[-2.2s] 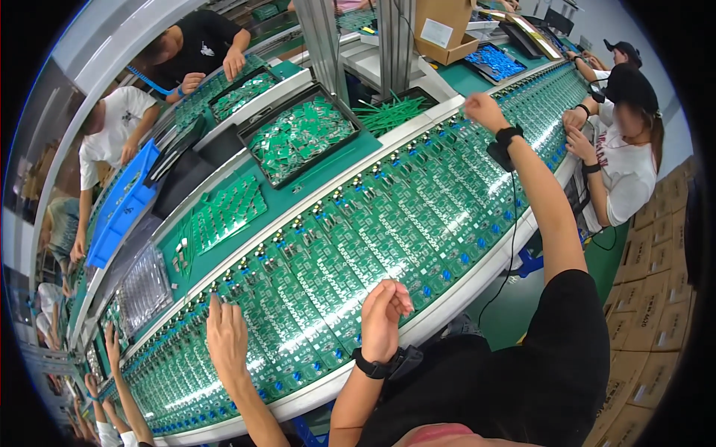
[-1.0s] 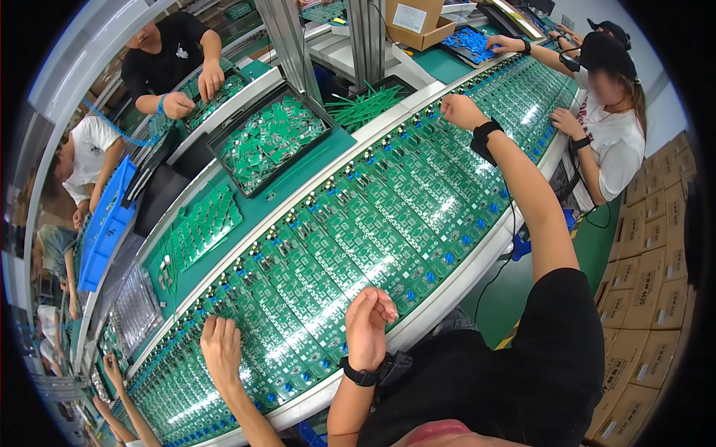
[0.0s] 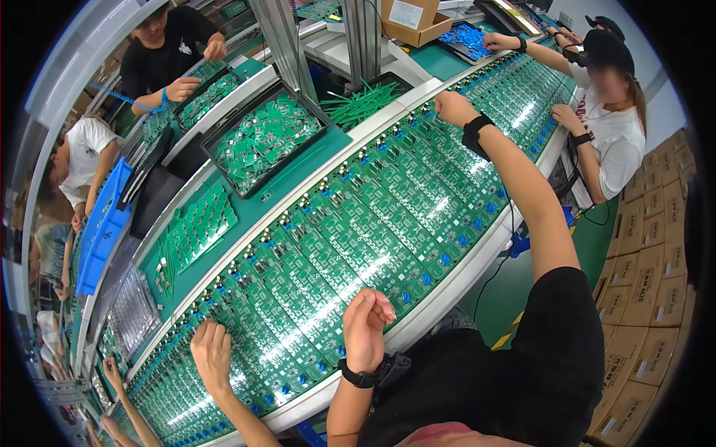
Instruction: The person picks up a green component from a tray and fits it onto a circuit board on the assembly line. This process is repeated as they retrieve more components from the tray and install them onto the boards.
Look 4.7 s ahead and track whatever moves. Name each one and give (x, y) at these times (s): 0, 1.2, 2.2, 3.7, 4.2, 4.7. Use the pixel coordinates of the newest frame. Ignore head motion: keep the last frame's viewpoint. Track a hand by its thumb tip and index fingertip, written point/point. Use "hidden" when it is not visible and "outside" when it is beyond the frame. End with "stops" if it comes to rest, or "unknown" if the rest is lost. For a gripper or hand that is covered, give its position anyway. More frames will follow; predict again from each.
small green circuit component: hidden (306, 106) (434, 94) (430, 112) stops
left hand: (368, 295)/(382, 300) (374, 289)/(390, 295) (380, 289)/(394, 295) stops
right hand: (443, 112)/(440, 110) (310, 110)/(307, 106) (438, 96)/(435, 89) (440, 118)/(436, 114) stops

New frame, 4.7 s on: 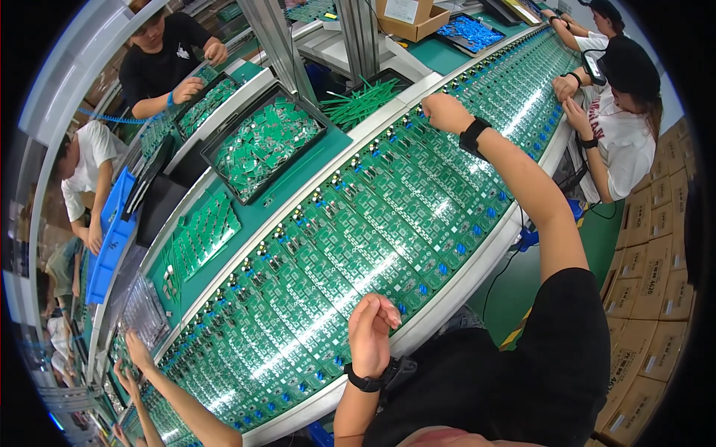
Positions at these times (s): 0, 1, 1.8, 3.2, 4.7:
small green circuit component: hidden (300, 109) (322, 100) (447, 103) (443, 104)
small green circuit component: hidden hidden hidden (265, 140) (301, 148)
left hand: (374, 299)/(387, 307) (351, 304)/(366, 310) (260, 169)/(260, 177) (265, 143)/(257, 143) (299, 150)/(302, 143)
right hand: (435, 116)/(431, 114) (306, 107)/(306, 102) (333, 110)/(337, 88) (451, 107)/(448, 102) (449, 105)/(444, 102)

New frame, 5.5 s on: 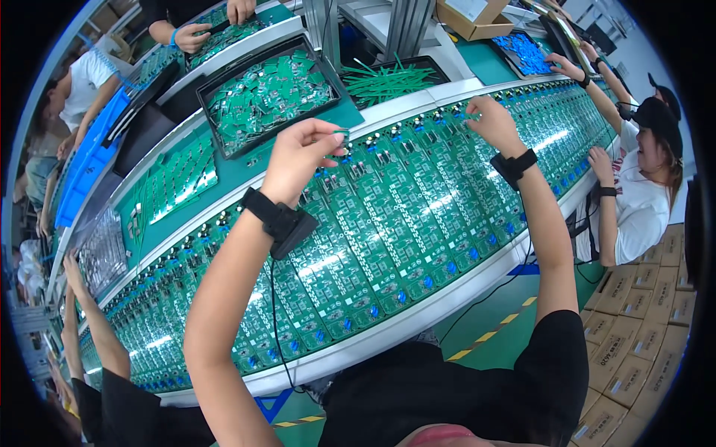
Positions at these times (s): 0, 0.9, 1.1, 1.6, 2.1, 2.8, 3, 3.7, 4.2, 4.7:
small green circuit component: (341, 132) (414, 164) (419, 171) (418, 203) (476, 129) (465, 121) (462, 120) (460, 117) (453, 117) hidden
small green circuit component: hidden hidden hidden hidden hidden hidden (274, 122) (280, 121) (281, 121) (299, 95)
left hand: (337, 136)/(340, 132) (404, 164)/(402, 169) (411, 171)/(412, 181) (410, 193)/(411, 199) (273, 124)/(263, 117) (272, 131)/(266, 123) (270, 125)/(265, 121) (275, 121)/(269, 120) (276, 121)/(271, 121) (292, 94)/(289, 93)
right hand: (469, 121)/(471, 112) (421, 171)/(422, 163) (431, 181)/(431, 173) (434, 211)/(429, 201) (480, 138)/(478, 118) (471, 130)/(465, 115) (470, 128)/(465, 115) (467, 127)/(464, 115) (466, 126)/(459, 116) (456, 128)/(454, 112)

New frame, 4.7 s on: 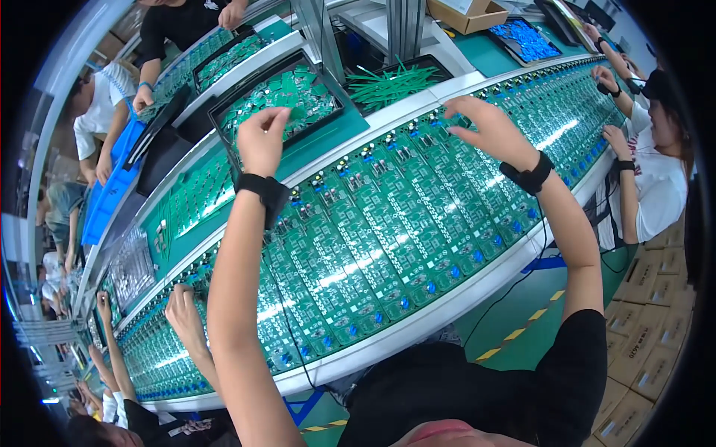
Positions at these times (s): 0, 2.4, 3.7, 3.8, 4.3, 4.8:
small green circuit component: (296, 113) (473, 108) hidden hidden hidden hidden
small green circuit component: hidden hidden (410, 169) (429, 184) (476, 129) (471, 112)
right hand: (452, 130)/(448, 113) (482, 111)/(475, 105) (440, 179)/(441, 172) (441, 191)/(442, 185) (482, 139)/(479, 131) (480, 118)/(474, 107)

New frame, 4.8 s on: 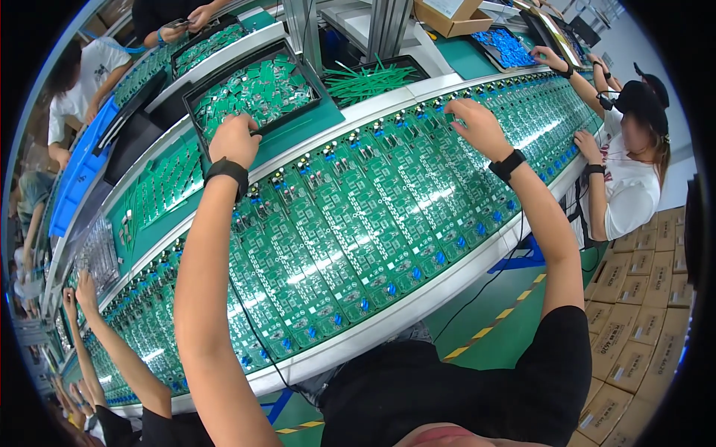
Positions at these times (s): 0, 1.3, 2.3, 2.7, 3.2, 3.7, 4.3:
small green circuit component: hidden (247, 125) (387, 159) (398, 165) (464, 108) (463, 108) (456, 106)
left hand: (256, 138)/(250, 129) (242, 123)/(240, 117) (386, 157)/(393, 182) (389, 159)/(393, 180) (253, 133)/(246, 125) (253, 138)/(251, 126) (244, 128)/(242, 120)
right hand: (458, 122)/(452, 111) (435, 159)/(434, 153) (402, 171)/(395, 155) (421, 166)/(411, 151) (468, 116)/(465, 106) (469, 113)/(465, 104) (467, 111)/(459, 102)

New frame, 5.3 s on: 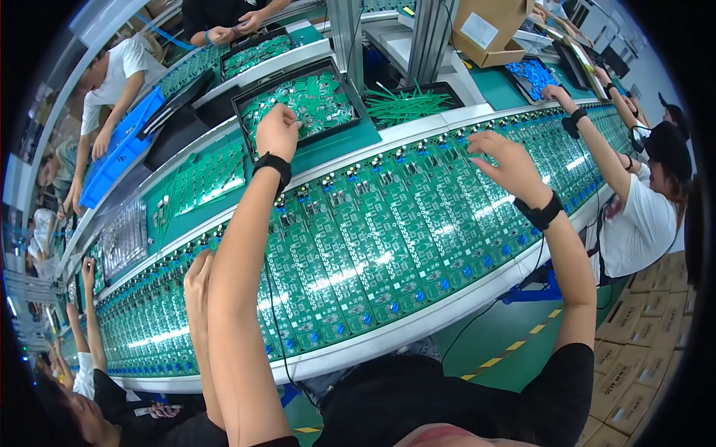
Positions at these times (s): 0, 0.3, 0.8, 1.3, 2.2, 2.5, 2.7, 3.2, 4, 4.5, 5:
small green circuit component: (298, 121) (336, 111) (447, 148) (488, 138) (481, 131) (481, 130) (478, 128) hidden hidden hidden hidden
small green circuit component: hidden hidden hidden hidden (315, 125) (319, 129) (322, 131) (372, 155) (437, 188) (387, 167) hidden
left hand: (300, 126)/(296, 119) (332, 115)/(332, 109) (314, 130)/(312, 128) (302, 125)/(290, 120) (318, 123)/(314, 122) unknown
right hand: (479, 160)/(475, 148) (424, 148)/(419, 134) (448, 156)/(446, 143) (488, 145)/(489, 140) (487, 135)/(484, 132) (486, 136)/(484, 135) (483, 136)/(482, 133) (463, 144)/(466, 140) (465, 175)/(460, 173) (429, 224)/(434, 210) (472, 188)/(468, 178)

